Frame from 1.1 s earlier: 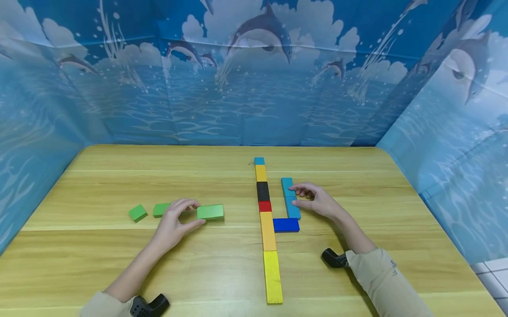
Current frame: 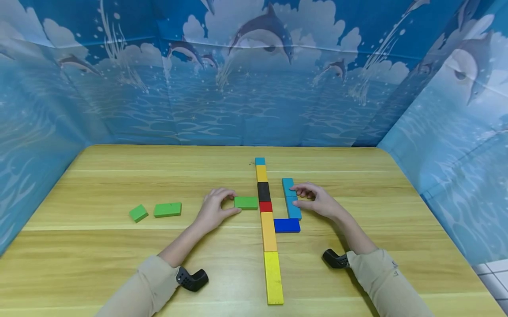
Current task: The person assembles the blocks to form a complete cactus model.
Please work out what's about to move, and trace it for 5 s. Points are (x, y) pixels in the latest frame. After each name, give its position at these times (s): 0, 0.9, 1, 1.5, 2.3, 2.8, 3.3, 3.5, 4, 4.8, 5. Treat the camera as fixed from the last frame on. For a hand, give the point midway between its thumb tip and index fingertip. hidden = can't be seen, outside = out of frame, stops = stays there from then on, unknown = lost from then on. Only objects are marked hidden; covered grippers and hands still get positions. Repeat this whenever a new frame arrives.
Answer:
green rectangular block: (167, 210) (167, 210) (167, 210) (167, 210) (167, 210) (167, 209) (181, 206) (188, 205) (192, 206) (197, 206) (197, 207)
left hand: (247, 203) (249, 204) (249, 204) (247, 202) (189, 202) (179, 210) (191, 208) (198, 205) (200, 207) (203, 205) (204, 206)

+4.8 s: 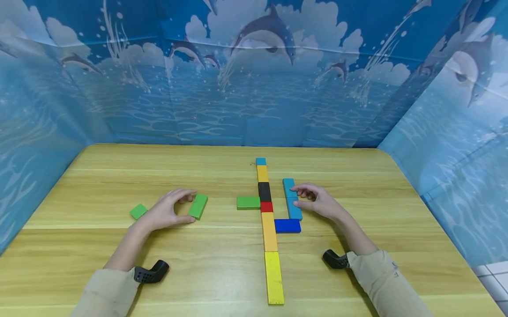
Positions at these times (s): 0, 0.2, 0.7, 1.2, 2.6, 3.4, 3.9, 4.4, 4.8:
green rectangular block: (198, 206) (199, 206) (201, 205) (217, 189) (236, 186) (239, 187) stops
left hand: (204, 205) (205, 206) (208, 205) (225, 190) (241, 182) (244, 184) (244, 185) (243, 184) (231, 186)

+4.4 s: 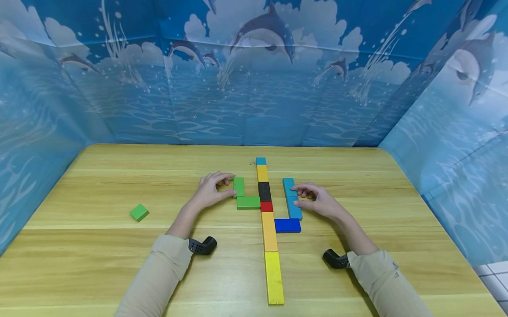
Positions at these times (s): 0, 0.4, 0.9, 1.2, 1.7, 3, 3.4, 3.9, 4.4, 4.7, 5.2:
small green square block: (140, 212) (140, 212) (140, 212) (140, 212) (140, 212) (142, 211) (163, 199) (196, 180) (219, 174) (228, 173) (236, 172)
left hand: (243, 184) (231, 185) (197, 197) (174, 203) (151, 212) (149, 212) (169, 200) (202, 181) (225, 174) (235, 172) (242, 171)

